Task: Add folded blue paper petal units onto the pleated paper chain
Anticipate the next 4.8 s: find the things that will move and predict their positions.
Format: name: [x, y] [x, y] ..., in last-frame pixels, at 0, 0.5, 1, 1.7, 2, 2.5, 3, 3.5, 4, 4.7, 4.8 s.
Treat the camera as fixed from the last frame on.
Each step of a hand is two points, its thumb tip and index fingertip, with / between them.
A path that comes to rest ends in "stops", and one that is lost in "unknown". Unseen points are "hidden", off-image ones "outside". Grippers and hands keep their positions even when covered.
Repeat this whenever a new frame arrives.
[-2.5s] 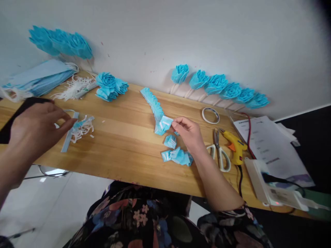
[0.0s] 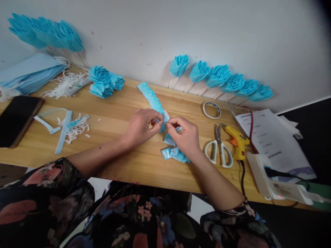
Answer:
folded blue paper petal: [165, 118] [122, 114] [158, 125] [169, 117] [167, 118] [167, 122] [164, 121] [166, 118] stops
left hand: [160, 122]/[160, 124] [116, 116]/[115, 118] [151, 124]/[151, 126] [167, 118]/[161, 121] [165, 120]/[160, 124] [165, 124]/[159, 126] [162, 121]/[157, 122] [161, 112]/[157, 118] [163, 122]/[162, 122] stops
right hand: [168, 124]/[166, 128] [172, 118]/[170, 119] [159, 132]/[154, 125] [170, 123]/[166, 108] [167, 122]/[168, 125] [165, 126]/[169, 129] [168, 123]/[167, 125] [169, 122]/[171, 127] [167, 123]/[168, 128] stops

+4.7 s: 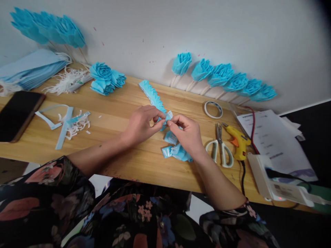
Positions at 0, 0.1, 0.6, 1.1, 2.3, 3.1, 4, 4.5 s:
folded blue paper petal: [169, 116] [169, 116] [171, 114] [170, 114] [164, 119] [162, 123] [163, 120] [164, 119]
left hand: [163, 120]/[163, 123] [163, 120]/[163, 122] [144, 108]/[144, 111] [90, 109]/[89, 98] [166, 115]/[165, 112] [165, 119]/[159, 122] [161, 110]/[157, 114] [164, 121]/[164, 121]
right hand: [168, 122]/[169, 127] [168, 122]/[169, 127] [173, 117]/[176, 123] [173, 117]/[175, 123] [167, 124]/[167, 124] [166, 124]/[165, 124] [169, 122]/[168, 125] [168, 123]/[167, 126]

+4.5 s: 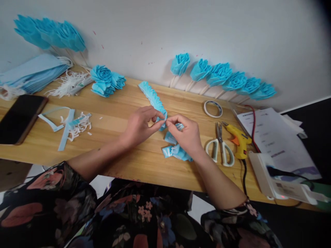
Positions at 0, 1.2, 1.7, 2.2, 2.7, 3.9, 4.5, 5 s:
left hand: [164, 121]/[163, 121] [159, 114]/[158, 117] [156, 111]/[154, 114] [164, 116]/[160, 119] [164, 118]/[162, 122] [165, 119]/[164, 113] [162, 116]/[159, 110] [165, 121]/[163, 115]
right hand: [168, 123]/[166, 126] [170, 121]/[169, 124] [171, 119]/[169, 122] [171, 119]/[167, 113] [169, 121]/[164, 121] [167, 122]/[166, 125] [175, 114]/[170, 114] [164, 123]/[166, 127]

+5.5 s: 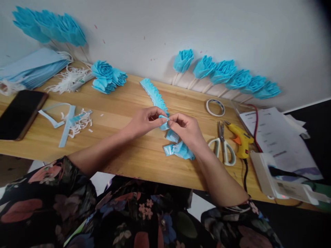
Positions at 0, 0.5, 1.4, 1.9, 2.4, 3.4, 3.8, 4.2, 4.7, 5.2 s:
folded blue paper petal: [164, 121] [164, 123] [164, 125] [165, 124] [166, 120] [166, 120] [166, 116] [166, 113] [167, 112] [167, 121]
left hand: [169, 121]/[165, 119] [166, 122]/[162, 123] [165, 124]/[161, 125] [164, 121]/[161, 123] [164, 115]/[161, 117] [165, 118]/[166, 119] [144, 104]/[144, 107] [81, 113]/[79, 104] [168, 122]/[167, 122] [165, 127]/[158, 129]
right hand: [167, 122]/[168, 125] [166, 123]/[167, 126] [165, 125]/[168, 128] [168, 122]/[166, 124] [169, 118]/[167, 120] [168, 120]/[165, 122] [171, 117]/[169, 119] [171, 116]/[171, 115] [171, 117]/[171, 117] [178, 112]/[172, 114]

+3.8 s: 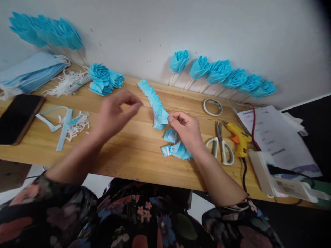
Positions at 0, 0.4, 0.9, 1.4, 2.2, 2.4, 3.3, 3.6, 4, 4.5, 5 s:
folded blue paper petal: [163, 117] [163, 114] [163, 113] [163, 122] [181, 107] [177, 109] [172, 111] [172, 112] [176, 109] [173, 111] [163, 118]
pleated blue paper chain: [154, 100] [154, 100] [154, 100] [154, 100] [154, 100] [154, 100] [150, 106] [150, 105] [157, 99] [155, 108] [154, 114]
left hand: [140, 106]/[140, 109] [77, 116]/[75, 107] [165, 123]/[164, 123] [161, 128]/[155, 130] [143, 107]/[145, 105] [143, 110]/[146, 110] [158, 113]/[163, 120] [159, 112]/[164, 119] [162, 116]/[162, 114] [154, 130]/[160, 123] [152, 134]/[160, 131]
right hand: [168, 118]/[166, 120] [168, 116]/[168, 116] [167, 118]/[167, 117] [174, 113]/[168, 115] [188, 103]/[186, 109] [184, 104]/[182, 112] [177, 108]/[175, 108] [177, 108]/[174, 109] [182, 106]/[181, 109] [177, 108]/[177, 109] [169, 114]/[171, 118]

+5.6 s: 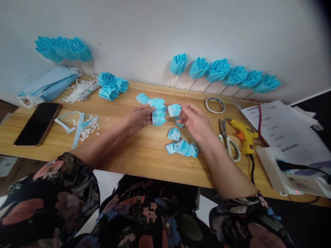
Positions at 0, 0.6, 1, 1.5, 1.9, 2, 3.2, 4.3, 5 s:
folded blue paper petal: [174, 110] [163, 119] [164, 119] [164, 118] [164, 118] [164, 118] [166, 122] stops
pleated blue paper chain: [156, 106] [152, 98] [153, 99] [155, 100] [154, 100] [154, 99] [162, 105] stops
left hand: [157, 109]/[159, 109] [154, 101]/[156, 102] [154, 101]/[158, 103] [162, 114]/[163, 101] [162, 117]/[163, 101] [162, 116]/[163, 100] [166, 121]/[168, 108] [168, 122]/[169, 108] [165, 121]/[166, 105]
right hand: [180, 106]/[182, 111] [170, 114]/[170, 118] [170, 114]/[170, 117] [171, 114]/[171, 117] [171, 114]/[169, 117] [172, 111]/[168, 117] [167, 119]/[172, 123] [167, 122]/[172, 125] [170, 120]/[175, 125]

